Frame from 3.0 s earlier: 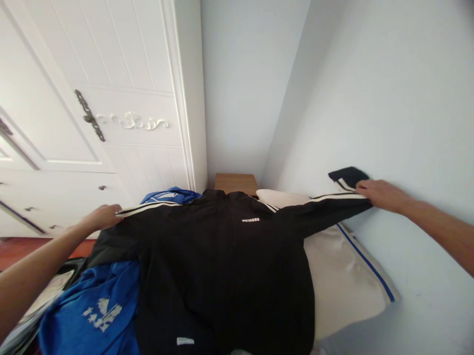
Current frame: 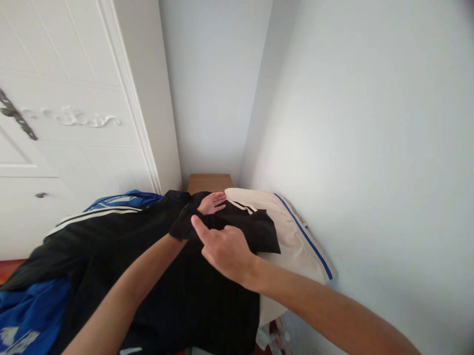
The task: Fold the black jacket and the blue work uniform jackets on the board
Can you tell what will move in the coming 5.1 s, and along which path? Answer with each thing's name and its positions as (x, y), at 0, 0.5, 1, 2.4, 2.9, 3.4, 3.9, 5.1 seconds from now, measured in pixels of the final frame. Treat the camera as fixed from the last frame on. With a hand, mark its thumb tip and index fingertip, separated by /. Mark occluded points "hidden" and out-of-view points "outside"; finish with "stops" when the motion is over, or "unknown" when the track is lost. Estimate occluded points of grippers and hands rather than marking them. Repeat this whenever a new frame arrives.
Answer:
black jacket with white stripes: (170, 276) (172, 285) (174, 274) (181, 265) (183, 265) (174, 274) (176, 267) (168, 280)
right hand: (204, 241)/(188, 218) (195, 286)/(180, 265) (234, 219)/(236, 217) (245, 224)/(248, 231) (249, 226)/(252, 222) (208, 231)/(208, 215) (209, 222)/(215, 213) (211, 219)/(218, 209)

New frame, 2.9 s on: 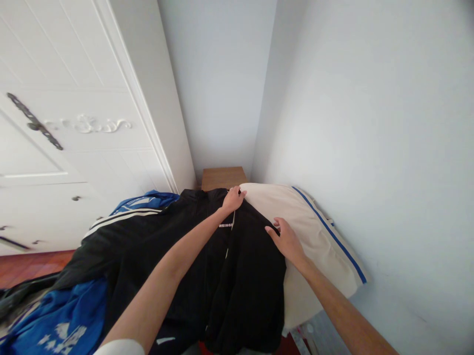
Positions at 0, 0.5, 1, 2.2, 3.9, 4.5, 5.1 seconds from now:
black jacket with white stripes: (204, 266) (196, 277) (197, 265) (191, 279) (193, 280) (196, 276) (199, 273)
left hand: (245, 192)/(244, 191) (198, 308)/(201, 301) unknown
right hand: (268, 227)/(271, 222) (226, 233)/(224, 215) (226, 222)/(230, 212) (227, 218)/(233, 207) (253, 316)/(251, 314) (279, 257)/(291, 244) (276, 233)/(273, 238)

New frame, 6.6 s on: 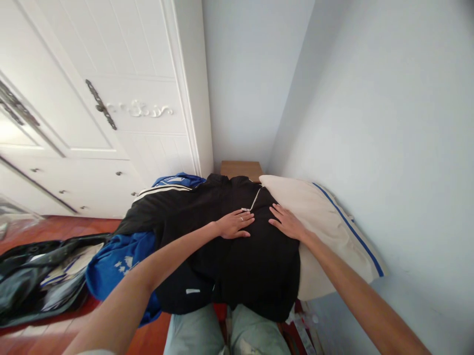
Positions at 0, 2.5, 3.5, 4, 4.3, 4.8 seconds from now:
black jacket with white stripes: (224, 243) (205, 238) (222, 257) (228, 252) (226, 248) (229, 241)
right hand: (270, 220)/(271, 208) (176, 195)/(173, 190) (231, 252)/(232, 236) (200, 192)/(203, 195) (197, 186)/(200, 188) (204, 186)/(200, 186)

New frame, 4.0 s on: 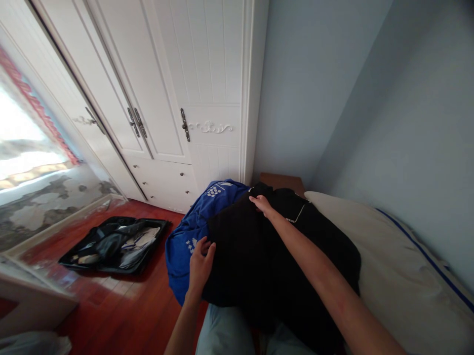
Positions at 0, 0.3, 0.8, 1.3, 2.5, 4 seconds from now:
black jacket with white stripes: (273, 258) (271, 254) (273, 249) (275, 246) (271, 259) (265, 276)
left hand: (215, 242)/(208, 237) (217, 232)/(219, 232) (211, 230)/(209, 217) (208, 220)/(210, 224) (251, 313)/(250, 303) (200, 323)/(204, 324)
right hand: (248, 197)/(250, 200) (245, 191)/(247, 193) (250, 193)/(246, 192) (249, 190)/(249, 192) (270, 342)/(263, 321) (322, 337)/(321, 329)

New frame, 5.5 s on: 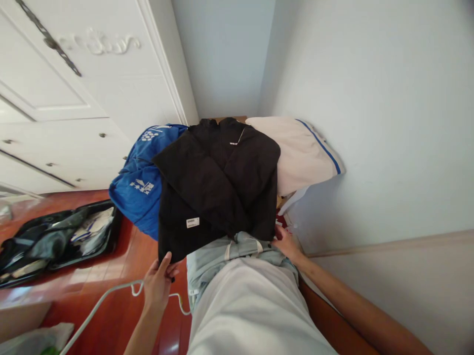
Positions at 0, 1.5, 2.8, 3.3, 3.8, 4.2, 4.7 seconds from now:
left hand: (172, 256)/(168, 256) (157, 252)/(156, 256) (217, 252)/(213, 245) (215, 246)/(212, 264) (203, 247)/(204, 256) (191, 253)/(190, 252) (180, 227)/(178, 226)
right hand: (267, 240)/(266, 225) (284, 230)/(289, 232) (284, 232)/(290, 232) (289, 229)/(296, 231) (291, 230)/(299, 234) (283, 239)/(289, 240) (277, 238)/(278, 234)

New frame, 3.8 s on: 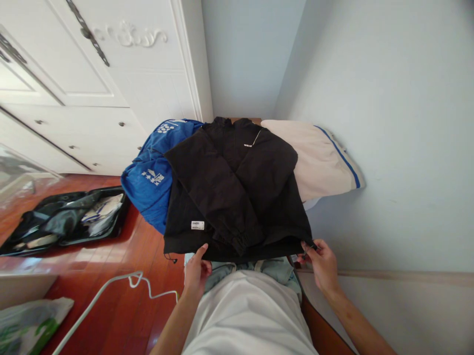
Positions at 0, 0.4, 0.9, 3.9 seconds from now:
left hand: (206, 246)/(206, 255) (193, 250)/(192, 249) (185, 222)/(183, 221) unknown
right hand: (301, 242)/(309, 247) (291, 250)/(297, 252) (284, 248)/(285, 244) (297, 281)/(278, 254)

